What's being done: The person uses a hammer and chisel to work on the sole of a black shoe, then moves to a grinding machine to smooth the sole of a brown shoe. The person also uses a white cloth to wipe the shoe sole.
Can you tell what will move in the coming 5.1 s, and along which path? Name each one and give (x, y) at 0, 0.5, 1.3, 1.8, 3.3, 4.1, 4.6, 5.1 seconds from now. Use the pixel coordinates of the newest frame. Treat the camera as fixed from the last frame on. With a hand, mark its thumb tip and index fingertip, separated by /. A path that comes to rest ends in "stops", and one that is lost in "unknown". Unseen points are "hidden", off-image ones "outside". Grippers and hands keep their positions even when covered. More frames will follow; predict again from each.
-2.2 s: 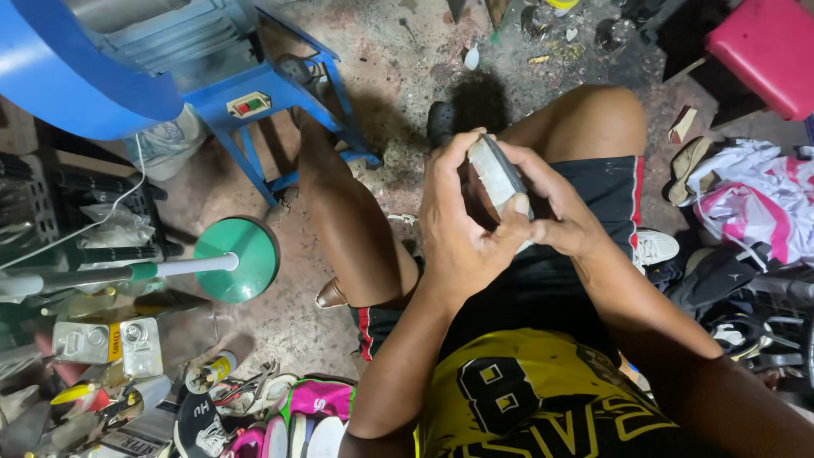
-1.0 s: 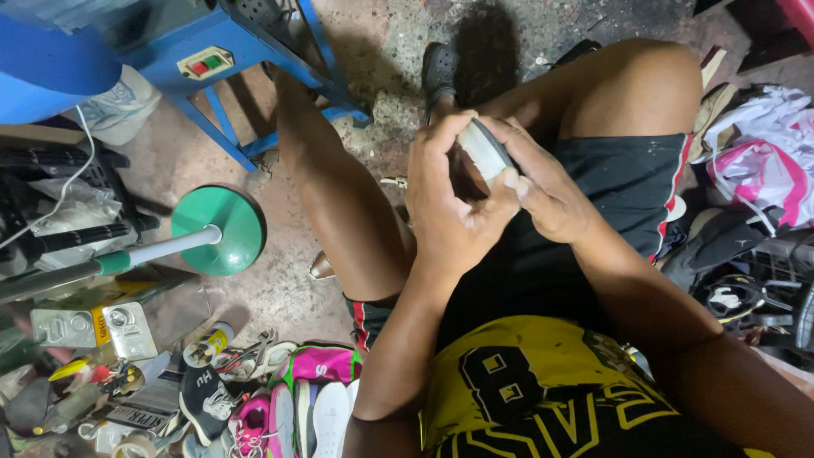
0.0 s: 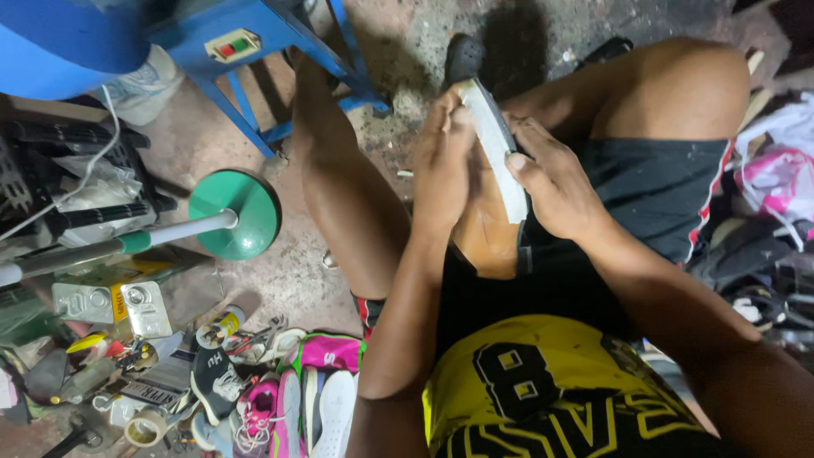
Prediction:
brown leather shoe with white-taped sole edge: (492, 188) (473, 182) (469, 75) (432, 0) outside (449, 4) outside (452, 11)
left hand: (462, 110)/(467, 85) (264, 83)/(271, 73) outside outside outside outside outside outside
right hand: (515, 161)/(501, 121) (489, 113)/(468, 132) outside/(466, 17) outside outside outside outside outside

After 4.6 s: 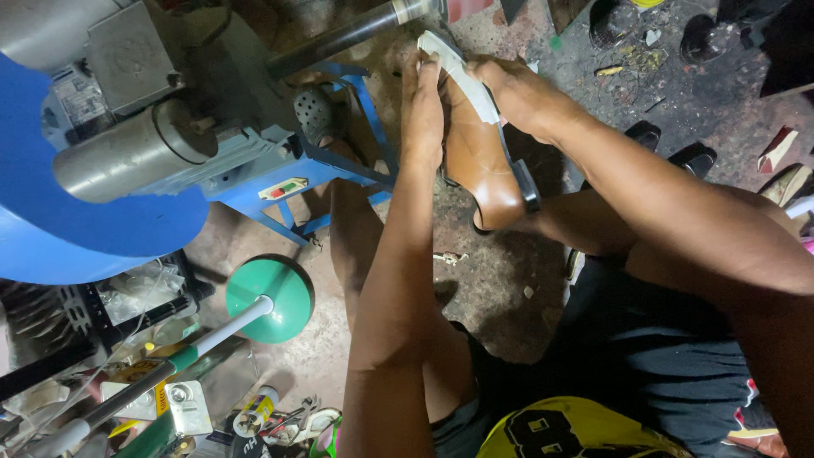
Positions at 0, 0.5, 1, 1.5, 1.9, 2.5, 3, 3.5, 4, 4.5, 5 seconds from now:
brown leather shoe with white-taped sole edge: (478, 137) (488, 146) (461, 128) (473, 114) (468, 110) (472, 108) (479, 120) (482, 125) (484, 129) (487, 131) (477, 118)
left hand: (431, 62)/(430, 46) (441, 67)/(430, 57) (401, 46)/(429, 48) (404, 30)/(432, 30) (395, 25)/(424, 31) (400, 24)/(425, 22) (415, 41)/(410, 31) (417, 49)/(404, 41) (423, 58)/(408, 46) (436, 59)/(415, 42) (412, 33)/(416, 19)
right hand: (478, 68)/(464, 83) (489, 65)/(487, 87) (459, 81)/(450, 79) (468, 52)/(454, 67) (462, 42)/(451, 62) (464, 41)/(457, 69) (477, 48)/(463, 71) (482, 48)/(480, 81) (491, 37)/(471, 59) (480, 43)/(468, 58) (461, 78)/(463, 54)

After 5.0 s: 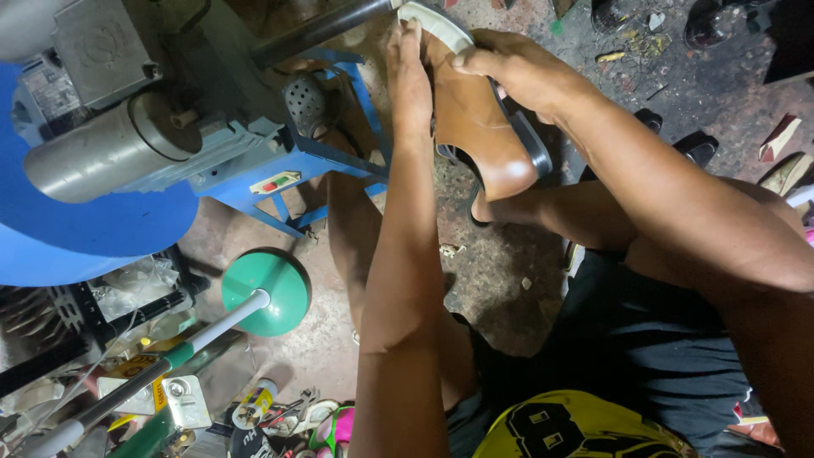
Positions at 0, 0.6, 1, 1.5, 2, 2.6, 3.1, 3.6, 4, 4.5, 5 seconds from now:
brown leather shoe with white-taped sole edge: (476, 107) (463, 99) (465, 98) (467, 108) (476, 116) (482, 122) (487, 129) (486, 128) (473, 123) stops
left hand: (408, 16)/(412, 2) (392, 7)/(429, 5) (392, 10)/(415, 7) (399, 20)/(420, 19) (404, 27)/(424, 19) (414, 32)/(419, 15) (426, 33)/(424, 13) (469, 68)/(433, 37) (446, 49)/(421, 25) (438, 33)/(420, 6) (453, 42)/(427, 12)
right hand: (460, 65)/(462, 39) (436, 39)/(441, 33) (436, 36)/(445, 24) (448, 49)/(460, 34) (460, 59)/(460, 44) (472, 71)/(469, 53) (484, 84)/(478, 60) (489, 53)/(463, 64) (461, 40)/(445, 41) (459, 22)/(449, 22) (470, 36)/(447, 37)

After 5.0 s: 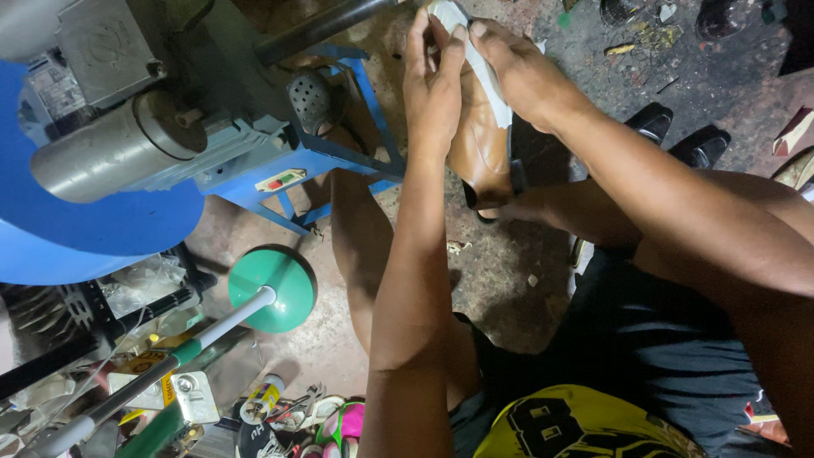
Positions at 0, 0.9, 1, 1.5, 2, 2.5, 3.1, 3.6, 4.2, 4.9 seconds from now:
brown leather shoe with white-taped sole edge: (478, 112) (469, 101) (471, 99) (469, 97) (466, 87) (467, 70) (466, 65) (467, 103) (472, 105) (453, 50)
left hand: (459, 36)/(433, 5) (476, 63)/(421, 10) (475, 59)/(420, 7) (479, 62)/(421, 4) (482, 71)/(426, 6) (488, 76)/(433, 14) (494, 79)/(443, 16) (471, 61)/(412, 9) (479, 56)/outside (481, 68)/(425, 10)
right hand: (477, 29)/(453, 30) (461, 27)/(444, 18) (460, 21)/(445, 15) (466, 24)/(454, 9) (473, 33)/outside (481, 23)/(457, 9) (492, 24)/(469, 41) (465, 43)/(456, 19) (475, 35)/(462, 11) (445, 56)/(457, 1)

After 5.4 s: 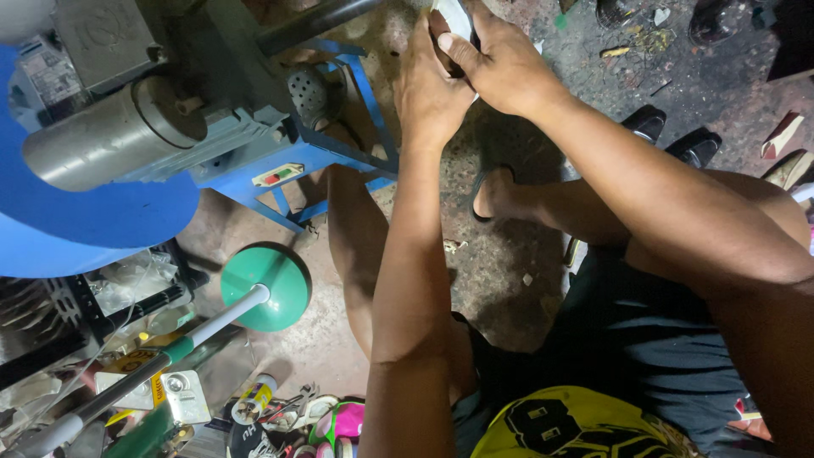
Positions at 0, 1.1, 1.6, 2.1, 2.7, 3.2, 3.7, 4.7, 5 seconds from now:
brown leather shoe with white-taped sole edge: (450, 38) (454, 44) (452, 39) (453, 47) (425, 60) (392, 73) (395, 69) (412, 26) (406, 28)
left hand: (477, 62)/(424, 8) (479, 67)/(428, 10) (478, 63)/(429, 9) (466, 74)/(428, 15) (413, 76)/(393, 91) (377, 60)/(401, 40) (386, 49)/(406, 30) outside outside
right hand: (443, 42)/outside (452, 50)/outside (448, 44)/outside (453, 52)/(460, 6) (453, 48)/(459, 5) (451, 89)/(439, 34) (467, 51)/(444, 28) (429, 13)/outside (430, 16)/outside

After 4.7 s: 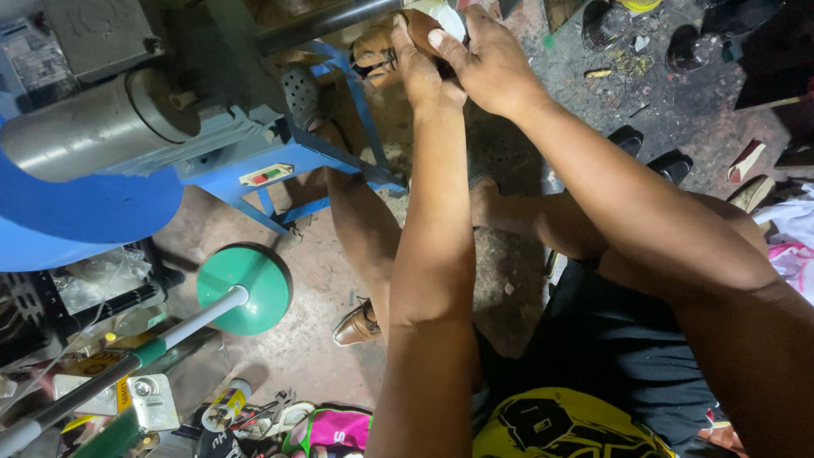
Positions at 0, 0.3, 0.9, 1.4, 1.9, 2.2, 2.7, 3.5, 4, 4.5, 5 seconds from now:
left hand: (385, 7)/outside (387, 11)/outside (390, 19)/(426, 2) (387, 22)/(420, 1) (384, 18)/(422, 1) (382, 22)/(419, 6) (391, 30)/(423, 17) (383, 37)/(405, 21) (381, 25)/(419, 6) (384, 19)/(417, 4) (387, 23)/(420, 13)
right hand: (425, 27)/outside (426, 30)/outside (442, 43)/outside (438, 46)/outside (435, 41)/outside (440, 47)/(449, 7) (449, 56)/(462, 12) (475, 39)/(454, 21) (434, 56)/(438, 13) (436, 44)/(438, 17) (444, 54)/(448, 13)

